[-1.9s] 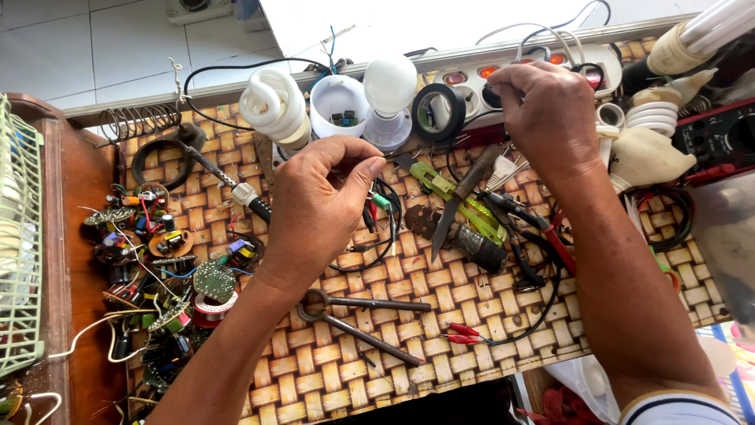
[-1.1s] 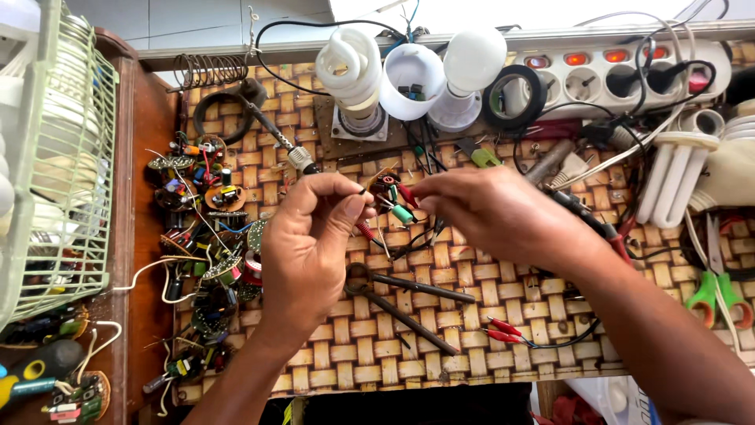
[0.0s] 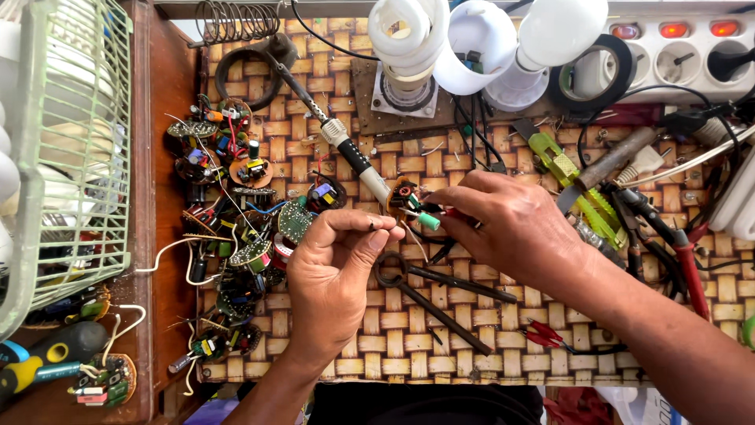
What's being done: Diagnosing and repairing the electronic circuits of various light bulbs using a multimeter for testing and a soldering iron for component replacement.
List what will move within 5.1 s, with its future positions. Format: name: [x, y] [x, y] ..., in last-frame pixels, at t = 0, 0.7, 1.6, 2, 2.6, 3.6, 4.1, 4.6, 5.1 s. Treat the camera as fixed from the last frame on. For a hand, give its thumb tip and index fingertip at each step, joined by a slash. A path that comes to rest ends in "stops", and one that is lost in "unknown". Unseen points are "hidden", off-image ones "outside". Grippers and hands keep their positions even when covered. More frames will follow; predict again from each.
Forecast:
round circuit board with green capacitor and white lead: [407, 201] [391, 190] [366, 176] [354, 173] [419, 229] [422, 232] [413, 241] [398, 257] [304, 290]
red alligator test clip: [458, 216] [436, 196] [425, 216] stops
left hand: [381, 235]/[373, 229] [354, 223]/[346, 219] [337, 218]/[327, 214] [321, 215]/[310, 209] [350, 236]/[350, 227] [399, 274]/[376, 220] [414, 274]/[403, 240] [377, 263]/[386, 238] [267, 300]/[282, 275]
right hand: [439, 218]/[433, 197] [451, 206]/[444, 163] [433, 228]/[440, 219] [443, 224]/[436, 207] [442, 240]/[442, 214] [447, 229]/[444, 219] [443, 234]/[441, 225] [422, 256]/[427, 244] [388, 192]/[381, 174]

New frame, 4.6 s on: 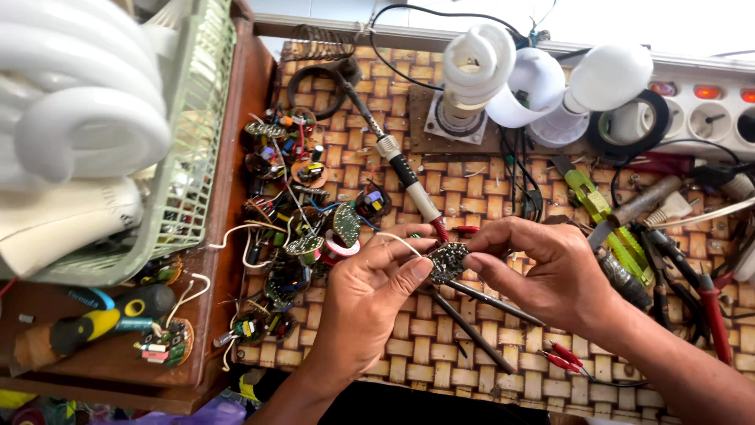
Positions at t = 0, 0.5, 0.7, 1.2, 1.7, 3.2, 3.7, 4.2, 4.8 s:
round circuit board with green capacitor and white lead: [446, 262] [360, 280] [368, 285] [356, 276] [356, 262] [343, 241] [357, 249] [354, 250] [341, 255]
soldering iron with white collar: [388, 148] [388, 148] [385, 147] [432, 158] [500, 246] [493, 271] [504, 268] [501, 271] [494, 276]
left hand: [429, 264]/[437, 243] [327, 285]/[340, 265] [334, 290]/[348, 268] [326, 287]/[333, 266] [336, 282]/[331, 258] [331, 269]/[315, 247] [325, 258]/[334, 238] [323, 261]/[332, 238] [320, 275]/[317, 246]
right hand: [468, 263]/[472, 254] [440, 203]/[436, 187] [390, 188]/[406, 156] [434, 200]/[446, 170] [493, 269]/[505, 239] [486, 285]/[498, 252] [493, 284]/[507, 252] [492, 287]/[504, 255] [484, 286]/[494, 264]

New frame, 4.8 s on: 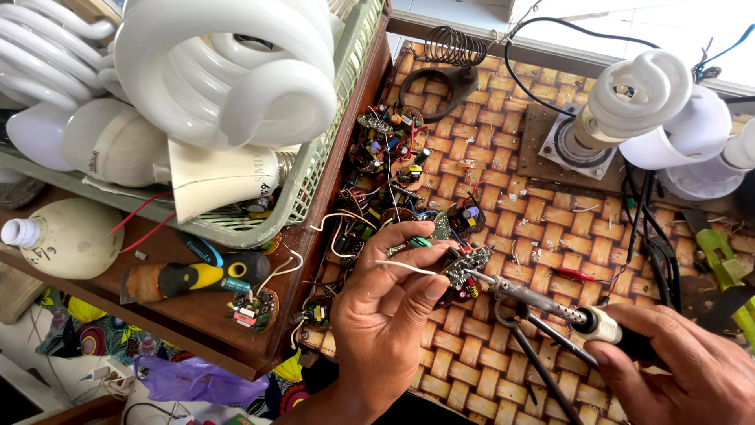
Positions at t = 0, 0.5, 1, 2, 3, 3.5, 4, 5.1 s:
left hand: [438, 284]/[439, 254] [444, 295]/[444, 267] [450, 285]/[450, 253] [452, 279]/[449, 255] [443, 274]/[441, 251] [451, 283]/[448, 254] [453, 281]/[449, 259] [457, 290]/[451, 263]
right hand: [594, 336]/[607, 314] [600, 333]/[616, 307] [589, 337]/[606, 309] [576, 328]/[608, 318] stops

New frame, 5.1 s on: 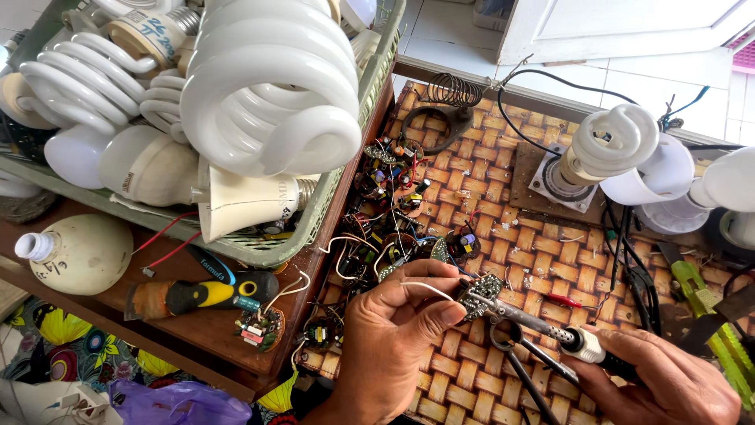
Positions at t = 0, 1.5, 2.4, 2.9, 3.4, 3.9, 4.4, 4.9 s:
round circuit board with green capacitor and white lead: [478, 295] [461, 294] [443, 280] [473, 299] [474, 296] [475, 293] stops
left hand: [459, 311]/[453, 286] [456, 321]/[447, 294] [439, 304]/[435, 284] [454, 308]/[453, 286] [452, 305]/[451, 283] [456, 305]/[443, 282] [453, 299]/[444, 277] [446, 297]/[446, 276]
right hand: [570, 348]/[601, 331] [570, 354]/[592, 330] [563, 343]/[586, 328] [562, 347]/[594, 332] stops

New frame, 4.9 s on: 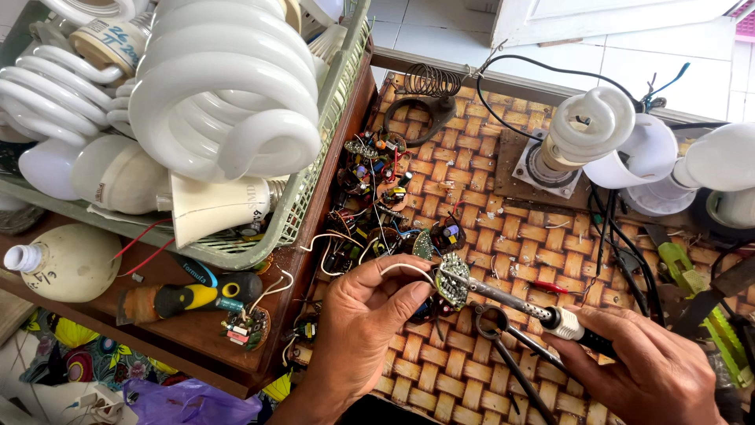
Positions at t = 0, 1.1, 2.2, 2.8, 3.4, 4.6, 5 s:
round circuit board with green capacitor and white lead: [452, 281] [457, 296] [452, 294] [455, 297] [455, 297] [472, 370] [491, 360]
soldering iron with white collar: [564, 323] [564, 332] [562, 331] [565, 332] [568, 332] [575, 292] [573, 302]
left hand: [425, 290]/[424, 269] [430, 290]/[431, 263] [426, 287]/[429, 270] [436, 293]/[432, 278] [434, 293]/[427, 282] [492, 404]/[487, 357] [467, 363]/[474, 348]
right hand: [549, 338]/[582, 318] [556, 347]/[583, 324] [549, 340]/[581, 323] [547, 339]/[585, 322] [549, 337]/[586, 321] [557, 310]/[569, 297] [549, 325]/[547, 305]

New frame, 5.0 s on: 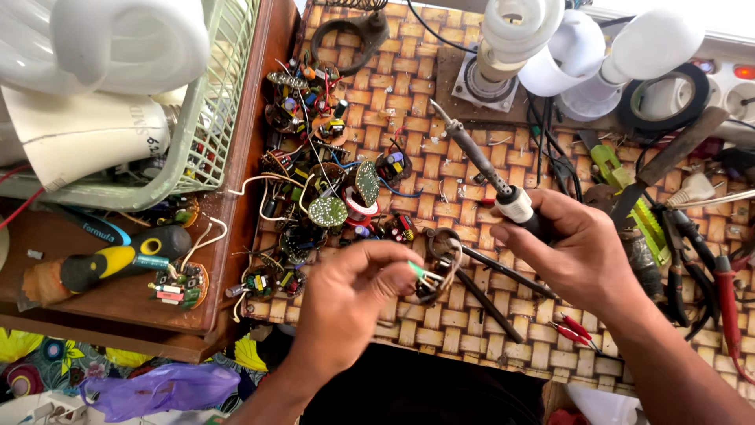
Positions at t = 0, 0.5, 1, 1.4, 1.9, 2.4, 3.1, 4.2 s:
round circuit board with green capacitor and white lead: [439, 267] [479, 262] [490, 234] [483, 224] [471, 219] [467, 224] [444, 206] [408, 174]
soldering iron with white collar: [514, 205] [519, 221] [546, 203] [541, 201] [524, 196] [519, 206] [531, 198] [530, 192]
left hand: [414, 273]/[423, 261] [439, 225]/[455, 227] [484, 267]/[456, 222] [473, 247]/[465, 212] [458, 235]/[452, 197] [473, 244]/[455, 193] [447, 230]/[429, 187] [416, 206]/[386, 151]
right hand: [494, 230]/[491, 213] [501, 255]/[492, 243] [519, 232]/[517, 218] [518, 223]/[512, 218] [500, 222]/[495, 215] [497, 234]/[495, 220] [518, 217]/[506, 212] [540, 201]/[519, 199]

